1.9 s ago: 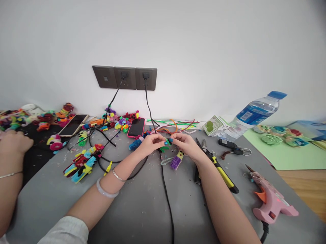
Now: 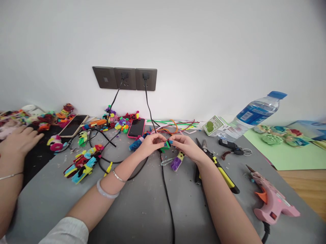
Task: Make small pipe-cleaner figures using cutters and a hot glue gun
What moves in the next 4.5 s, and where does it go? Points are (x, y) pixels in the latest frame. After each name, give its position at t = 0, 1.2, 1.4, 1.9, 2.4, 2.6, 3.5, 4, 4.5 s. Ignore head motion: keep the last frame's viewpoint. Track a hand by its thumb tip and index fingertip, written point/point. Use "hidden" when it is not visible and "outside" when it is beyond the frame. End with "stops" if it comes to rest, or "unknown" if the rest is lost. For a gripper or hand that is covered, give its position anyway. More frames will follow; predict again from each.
green pipe-cleaner figure: (168, 144) (172, 152) (172, 152) (171, 145) (169, 141) (169, 142) stops
left hand: (168, 145)/(166, 142) (170, 150)/(171, 149) (170, 150)/(170, 149) (169, 144)/(166, 144) stops
right hand: (169, 141)/(170, 144) (170, 148)/(166, 151) (170, 148)/(166, 151) (172, 138)/(170, 142) (171, 139)/(171, 140) (171, 139)/(170, 140) (169, 141)/(170, 143) stops

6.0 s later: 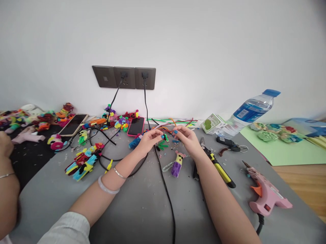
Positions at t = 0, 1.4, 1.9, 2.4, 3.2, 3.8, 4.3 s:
pink hot glue gun: (266, 191) hidden (254, 143) (193, 130) (191, 132) stops
left hand: (165, 137)/(163, 136) (161, 133)/(159, 132) stops

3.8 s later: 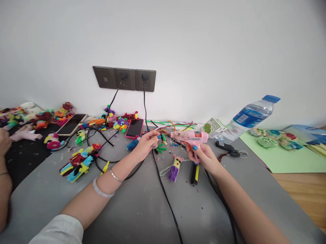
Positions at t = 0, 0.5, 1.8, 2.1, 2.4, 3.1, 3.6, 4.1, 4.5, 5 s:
pink hot glue gun: (190, 137) (189, 138) (263, 177) (285, 189) (271, 193) (265, 194) stops
short dark green pipe-cleaner piece: hidden hidden hidden hidden hidden hidden (161, 146) (172, 132) (166, 134) (165, 135)

